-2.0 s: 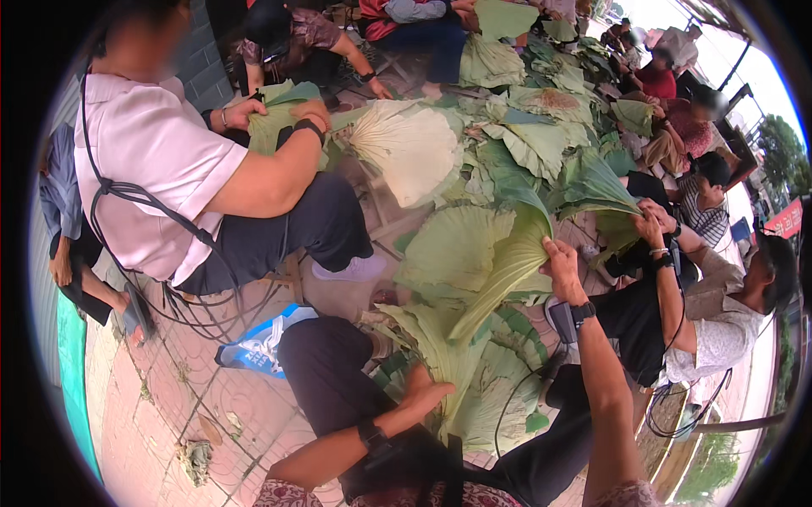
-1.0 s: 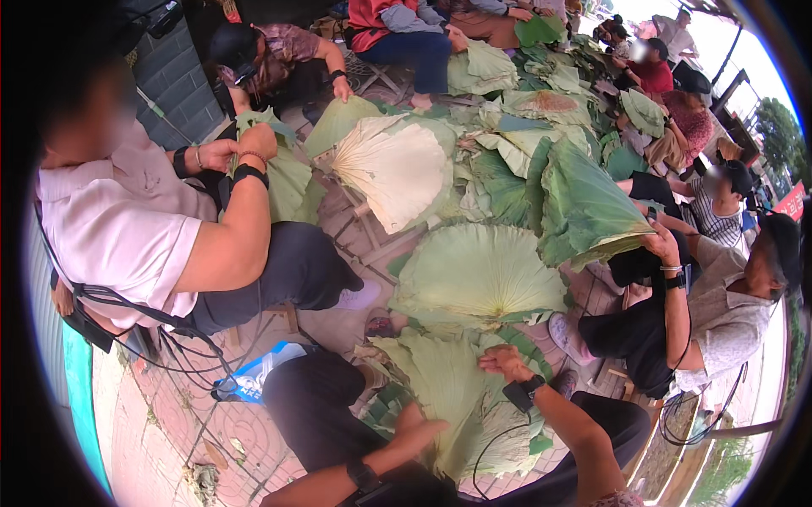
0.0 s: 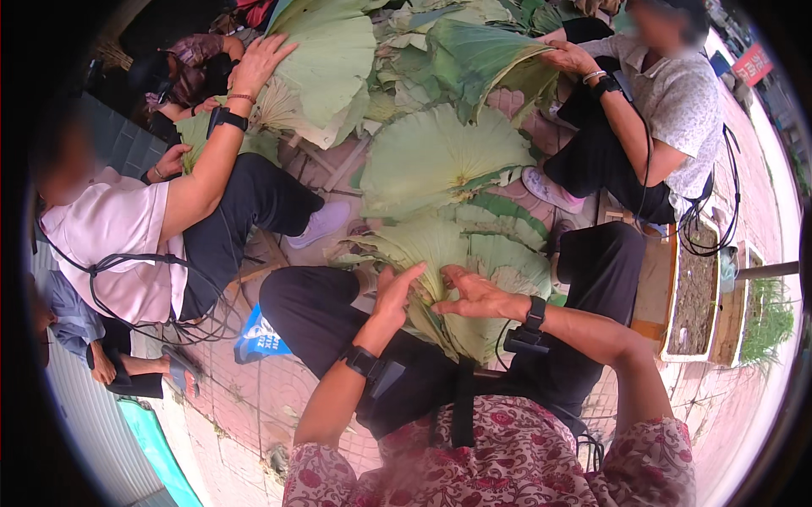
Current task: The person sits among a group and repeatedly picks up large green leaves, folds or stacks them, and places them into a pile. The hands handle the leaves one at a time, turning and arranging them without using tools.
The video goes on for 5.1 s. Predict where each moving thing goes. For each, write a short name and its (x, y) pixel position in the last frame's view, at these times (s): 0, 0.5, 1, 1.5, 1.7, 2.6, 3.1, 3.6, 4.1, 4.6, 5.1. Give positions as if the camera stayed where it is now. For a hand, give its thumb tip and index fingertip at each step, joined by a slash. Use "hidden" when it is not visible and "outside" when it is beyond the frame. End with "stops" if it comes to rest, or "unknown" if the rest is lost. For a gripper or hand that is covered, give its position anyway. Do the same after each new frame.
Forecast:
bunch of folded lotus leaves: (419, 273) (433, 283) (420, 272) (421, 247) (412, 248) (424, 258) (420, 261) (426, 257) (419, 253) (421, 279) (430, 262)
large green lotus leaf: hidden hidden (453, 258) (457, 237) (453, 238) (373, 94) (419, 155) (409, 162) (419, 165) stops
left hand: (420, 266)/(414, 261) (431, 269)/(422, 261) (454, 263)/(447, 256) (459, 258)/(445, 245) (450, 265)/(439, 252) (442, 284)/(432, 270) (443, 292)/(434, 282) (449, 279)/(435, 266) (449, 259)/(437, 246) (428, 261)/(425, 262) (451, 267)/(439, 262)
right hand: (437, 310)/(444, 275) (457, 257)/(460, 257) (490, 215)/(488, 227) (514, 210)/(499, 195) (506, 216)/(499, 209) (457, 107)/(446, 99) (471, 161)/(466, 154) (462, 207)/(461, 195) (458, 280)/(453, 261) (438, 291)/(445, 263) (451, 283)/(453, 273)

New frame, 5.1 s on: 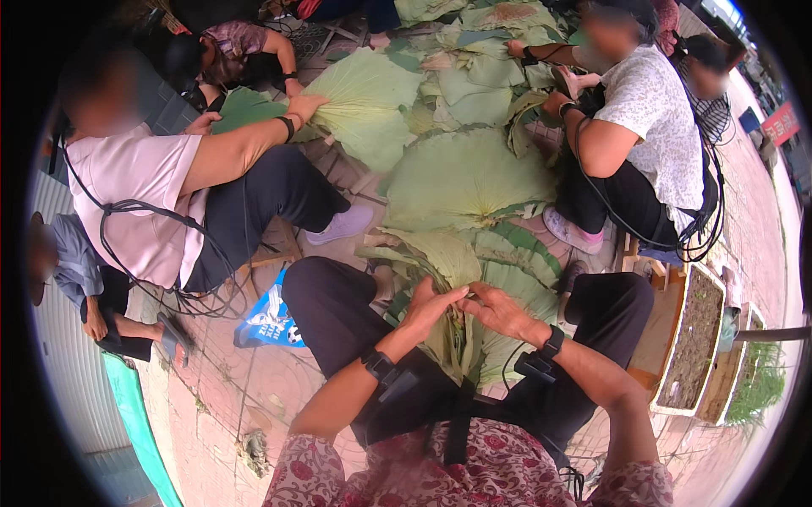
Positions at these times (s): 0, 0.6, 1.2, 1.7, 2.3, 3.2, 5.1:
bunch of folded lotus leaves: (444, 279) (437, 289) (433, 278) (428, 274) (426, 276) (421, 289) (430, 275)
small yellowish lotus leaf: hidden (471, 304) (484, 252) (424, 151) (450, 140) (447, 180) hidden
brown-centred lotus leaf: hidden hidden (434, 257) (421, 249) (411, 234) (411, 256) (440, 172)
left hand: (464, 287)/(453, 281) (456, 291)/(445, 280) (450, 296)/(439, 281) (450, 304)/(437, 289) (446, 312)/(435, 298) (429, 273)/(428, 275) (439, 318)/(431, 302)
right hand: (462, 303)/(464, 294) (469, 288)/(470, 286) (503, 251)/(503, 246) (494, 153)/(492, 144) (483, 169)/(484, 157) (433, 313)/(447, 283) (490, 198)/(490, 182)

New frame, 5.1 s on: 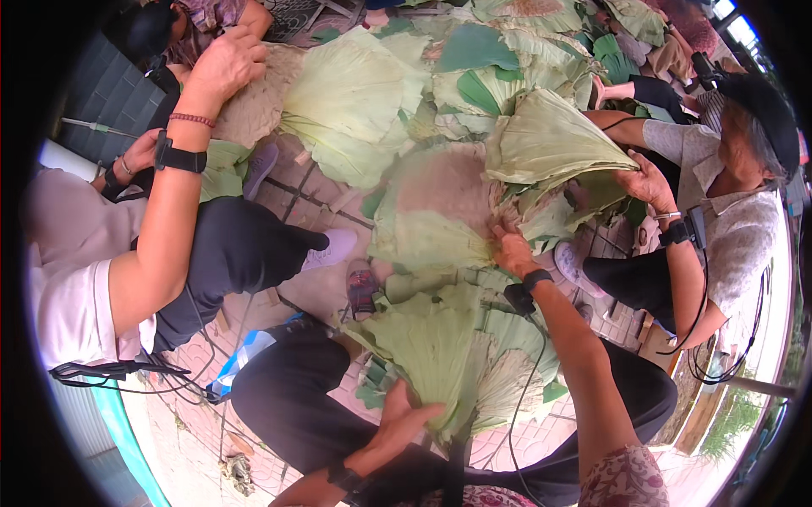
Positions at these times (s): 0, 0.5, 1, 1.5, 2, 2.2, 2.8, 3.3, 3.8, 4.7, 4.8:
bunch of folded lotus leaves: (429, 349) (428, 341) (433, 344) (424, 356) (418, 372) (415, 351) (437, 348) (434, 341) (427, 343) (426, 370) (425, 374)
brown-centred lotus leaf: (441, 200) (443, 199) (473, 215) (458, 263) stops
small green lotus leaf: hidden hidden hidden hidden (460, 397) (457, 404) (469, 292) (455, 228) (471, 185) (437, 301) (437, 301)
left hand: (440, 405)/(429, 379) (441, 410)/(428, 379) (445, 410)/(433, 380) (428, 375)/(419, 355) (455, 378)/(443, 349) (452, 382)/(441, 353) (448, 387)/(438, 360) (446, 398)/(435, 366) (443, 403)/(430, 374) (422, 361)/(423, 352) (421, 361)/(423, 352)
right hand: (497, 233)/(499, 213) (513, 232)/(506, 243) (505, 254)/(503, 259) (468, 353)/(460, 339) (490, 362)/(469, 355) (480, 367)/(468, 366) (519, 253)/(520, 252) (506, 220)/(499, 204) (488, 230)/(495, 211) (434, 401)/(443, 354) (436, 401)/(444, 355)

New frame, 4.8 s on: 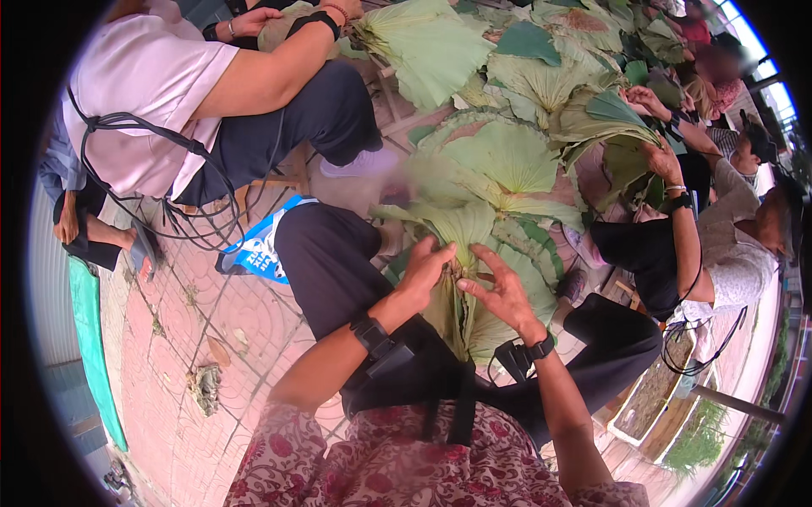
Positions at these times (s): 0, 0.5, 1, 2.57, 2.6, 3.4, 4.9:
bunch of folded lotus leaves: (454, 260) (446, 256) (456, 240) (453, 245) (453, 250) (452, 228) (457, 199)
broad green lotus leaf: hidden (487, 277) (527, 148) (498, 149) stops
dried brown lotus leaf: hidden hidden (462, 223) (468, 185) (470, 183) (495, 251) (520, 145)
left hand: (456, 242)/(455, 241) (465, 269)/(457, 245) (459, 269)/(451, 245) (471, 201)/(464, 195) (472, 201)/(464, 194) (493, 231)/(479, 202) (464, 246)/(452, 223)
right hand: (462, 282)/(473, 247) (500, 254)/(499, 256) (570, 136)/(568, 126) (490, 224)/(494, 204) (486, 228)/(492, 206) (508, 228)/(507, 246) (512, 191)/(514, 176)

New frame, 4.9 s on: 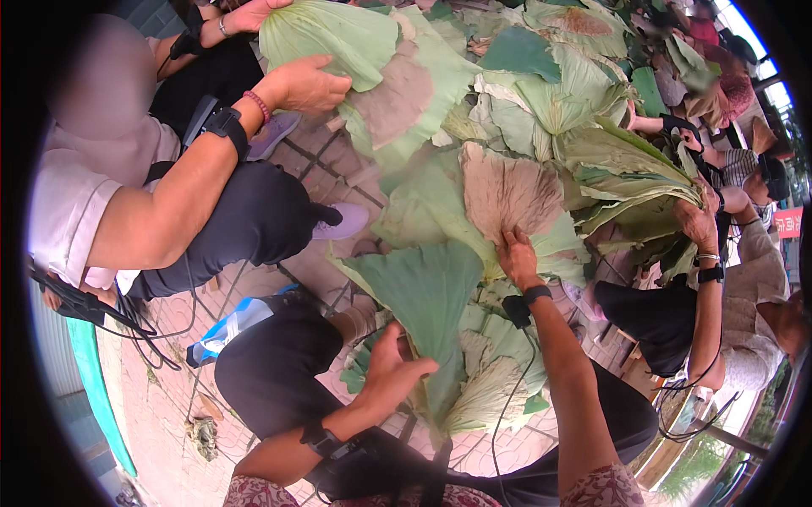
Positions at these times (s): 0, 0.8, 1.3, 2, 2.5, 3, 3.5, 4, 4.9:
bunch of folded lotus leaves: (425, 298) (417, 328) (417, 334) (425, 311) (430, 309) (420, 321) (424, 347) hidden hidden
dried brown lotus leaf: (510, 193) (488, 255) hidden hidden hidden hidden hidden hidden hidden
large pale veined lotus leaf: hidden hidden (470, 360) (536, 190) (510, 214) (484, 238) stops
pale speckled lotus leaf: hidden hidden hidden hidden hidden hidden (425, 410) (447, 395) (538, 164)
wrinkled yellowish lotus leaf: hidden hidden hidden hidden hidden hidden hidden (450, 333) (435, 321)
left hand: (432, 363)/(420, 326) (427, 323)/(428, 313) (439, 348)/(434, 324) (429, 354)/(424, 327) (429, 347)/(423, 328) (439, 329)/(435, 327) (467, 360)/(452, 324) (450, 370)/(455, 331) (424, 365)/(428, 331)
right hand: (501, 245)/(504, 225) (437, 358)/(449, 312) (495, 319)/(503, 321) (557, 250)/(554, 253) (525, 259)/(522, 263) (443, 367)/(460, 329) (476, 365)/(466, 332) (504, 350)/(499, 351) (523, 247)/(520, 219)

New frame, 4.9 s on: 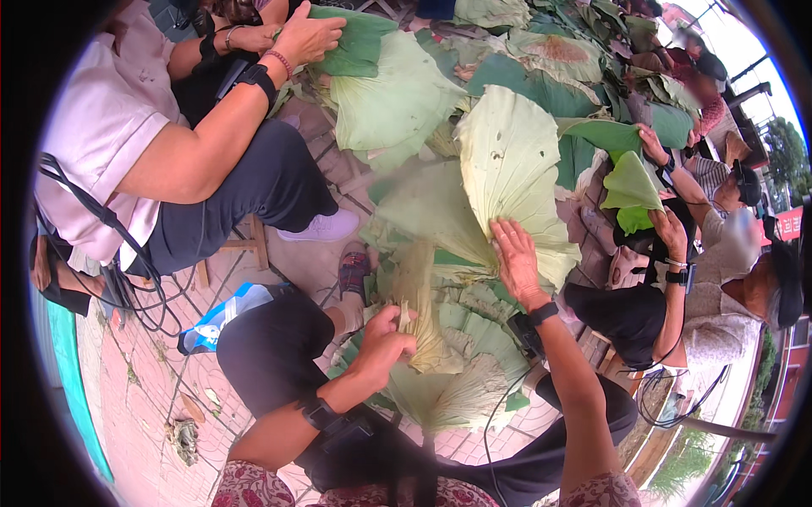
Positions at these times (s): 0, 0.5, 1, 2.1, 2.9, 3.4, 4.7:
pale speckled lotus leaf: (510, 171) (479, 213) (480, 223) (480, 223) hidden hidden hidden
wrinkled yellowish lotus leaf: (421, 311) (428, 303) (428, 322) (479, 195) (476, 208) stops
stack of lotus leaves: (454, 380) (454, 380) (454, 380) (454, 380) (446, 366) (442, 359) (454, 348)
left hand: (413, 346)/(416, 317) (415, 339)/(418, 312) (439, 323)/(433, 312) (434, 345)/(435, 339) (420, 309)/(420, 301) (423, 315)/(422, 307) (443, 352)/(438, 353)
right hand: (499, 246)/(495, 222) (473, 265)/(473, 243) (440, 347)/(440, 311) (479, 259)/(486, 223) (449, 423)/(428, 397) (442, 410)/(421, 388) (484, 352)/(481, 326)

